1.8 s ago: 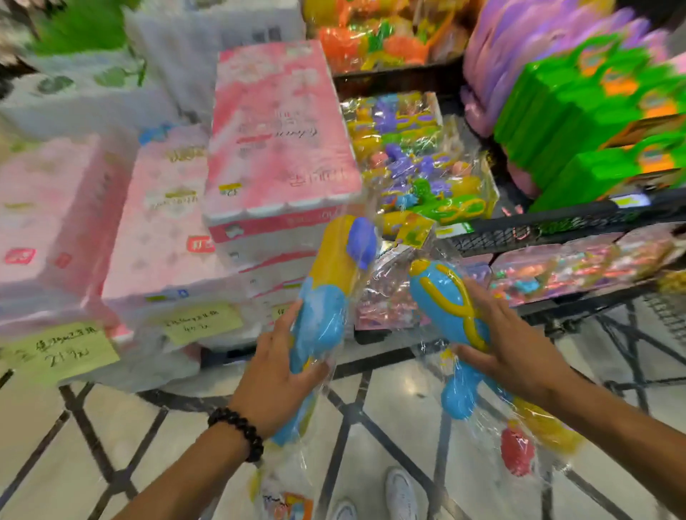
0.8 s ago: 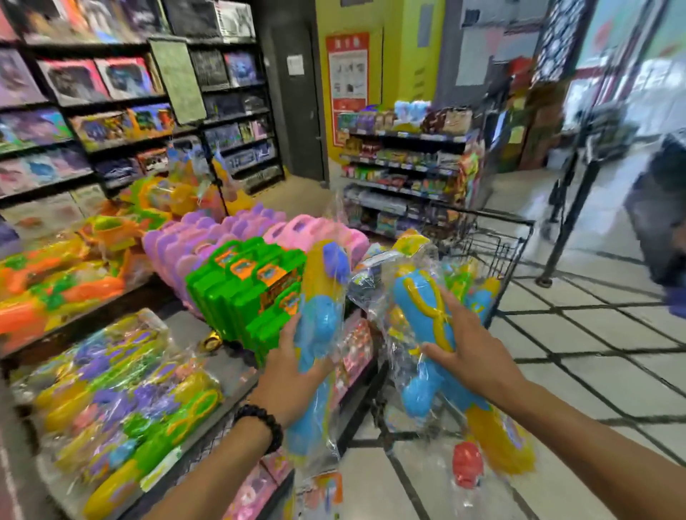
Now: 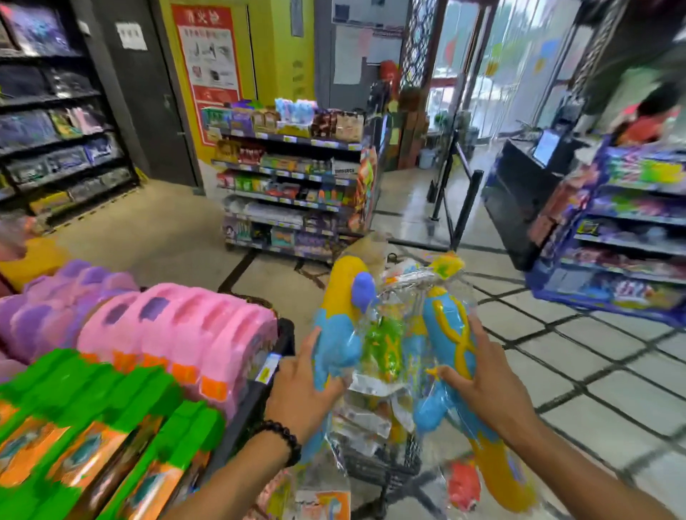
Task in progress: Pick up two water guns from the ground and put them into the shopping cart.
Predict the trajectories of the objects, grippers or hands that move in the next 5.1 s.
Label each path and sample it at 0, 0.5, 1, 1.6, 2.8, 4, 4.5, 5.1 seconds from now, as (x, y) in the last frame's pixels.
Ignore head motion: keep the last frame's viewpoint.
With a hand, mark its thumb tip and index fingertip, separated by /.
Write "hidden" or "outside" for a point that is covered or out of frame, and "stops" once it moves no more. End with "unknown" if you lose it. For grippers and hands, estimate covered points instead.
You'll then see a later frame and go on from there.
blue water gun with purple fish: (337, 345) (360, 301) (368, 290) (356, 300) (348, 291) hidden hidden hidden
blue water gun with red fish: (460, 386) (454, 332) (438, 313) (415, 320) (407, 310) hidden hidden hidden
left hand: (348, 375)/(316, 327) (368, 318)/(344, 289) (380, 302)/(356, 283) (364, 310)/(348, 293) (366, 294)/(354, 284) outside unknown
right hand: (440, 369)/(472, 312) (440, 324)/(467, 289) (427, 304)/(447, 280) (408, 307)/(428, 288) (403, 294)/(408, 279) outside unknown

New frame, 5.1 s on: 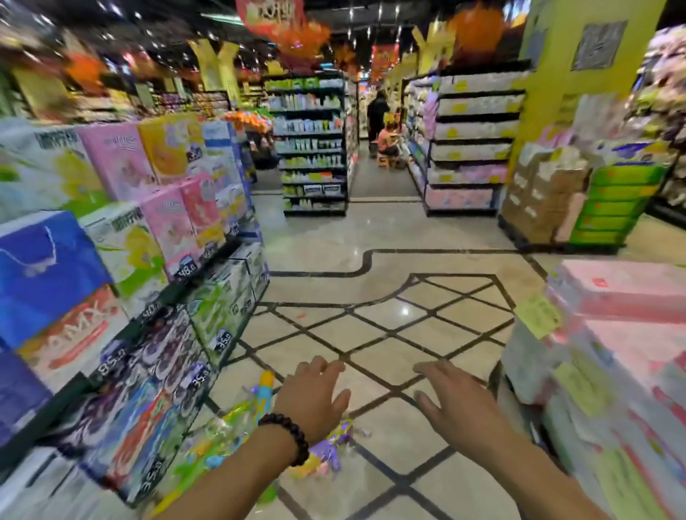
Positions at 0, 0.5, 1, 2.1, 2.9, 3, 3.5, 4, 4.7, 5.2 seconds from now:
purple water gun with pink fish: (325, 455) (325, 455) (325, 455) (325, 455) (325, 455) (325, 455) (325, 455) (325, 455) (322, 453) (319, 438)
purple water gun with yellow duck: hidden (307, 418) (307, 418) (307, 418) (307, 418) (307, 418) (307, 418) (307, 418) (301, 421) (302, 401)
left hand: (346, 392)/(342, 368) (372, 368)/(361, 352) (341, 308)/(333, 301) (292, 297)/(278, 299) (267, 321)/(251, 327) (270, 323)/(253, 331) (284, 355)/(271, 366) (319, 415)/(307, 429) (324, 427)/(317, 449) (324, 413)/(311, 433)
right hand: (415, 391)/(411, 366) (444, 358)/(434, 340) (396, 293)/(388, 283) (312, 271)/(300, 271) (263, 287)/(250, 290) (263, 290)/(249, 293) (268, 324)/(256, 330) (301, 393)/(292, 400) (311, 422)/(293, 424) (312, 402)/(293, 404)

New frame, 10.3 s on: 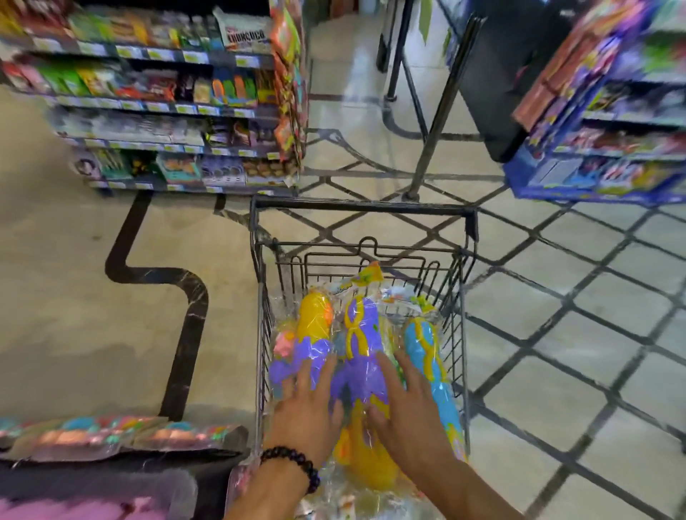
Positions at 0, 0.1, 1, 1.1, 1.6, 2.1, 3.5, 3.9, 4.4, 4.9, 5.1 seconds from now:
left hand: (340, 396)/(328, 351) (374, 406)/(367, 357) unknown
right hand: (367, 403)/(379, 351) (394, 408)/(410, 352) unknown

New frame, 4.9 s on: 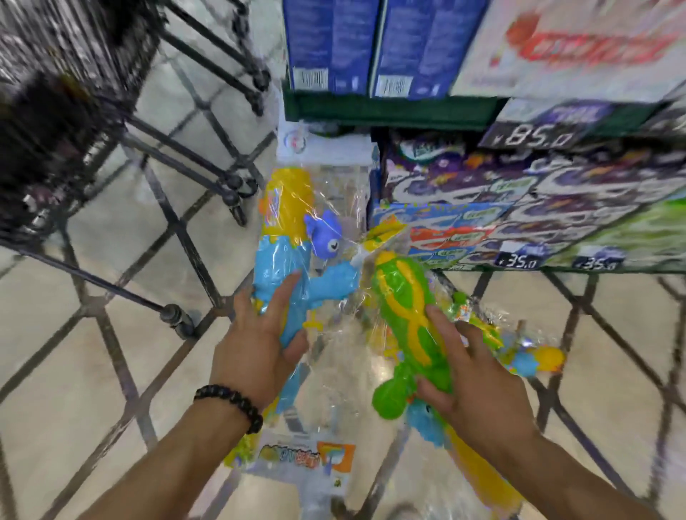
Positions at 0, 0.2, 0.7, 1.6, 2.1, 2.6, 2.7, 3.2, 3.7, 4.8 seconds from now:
blue water gun with purple fish: (281, 273) (244, 200) hidden hidden hidden hidden hidden hidden hidden hidden
green water gun with blue toy: (433, 365) (467, 312) hidden hidden hidden hidden hidden hidden hidden hidden
left hand: (308, 332)/(295, 270) (275, 288)/(250, 177) unknown
right hand: (412, 381)/(436, 306) (444, 350)/(486, 225) unknown

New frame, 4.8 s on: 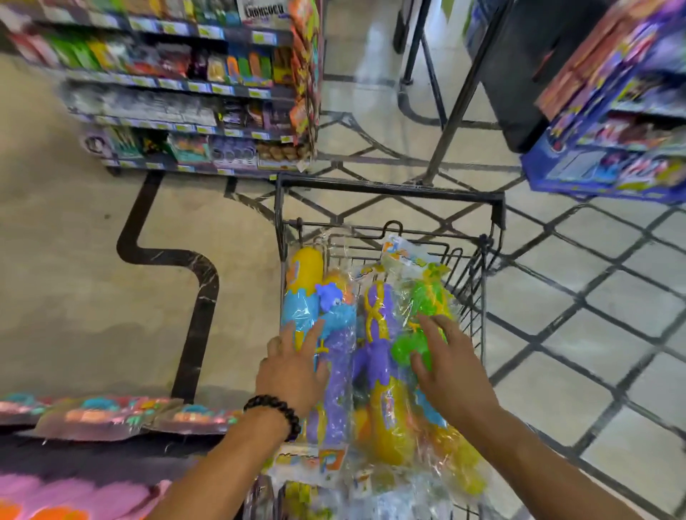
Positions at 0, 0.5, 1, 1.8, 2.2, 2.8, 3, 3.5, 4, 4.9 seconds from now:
blue water gun with purple fish: (301, 322) (311, 338) (311, 338) hidden hidden hidden hidden hidden hidden hidden
green water gun with blue toy: (437, 359) (462, 392) (462, 392) hidden hidden hidden hidden hidden hidden hidden
left hand: (325, 356)/(316, 316) (504, 467)/(516, 392) unknown
right hand: (415, 354)/(420, 316) (592, 491)/(599, 412) unknown

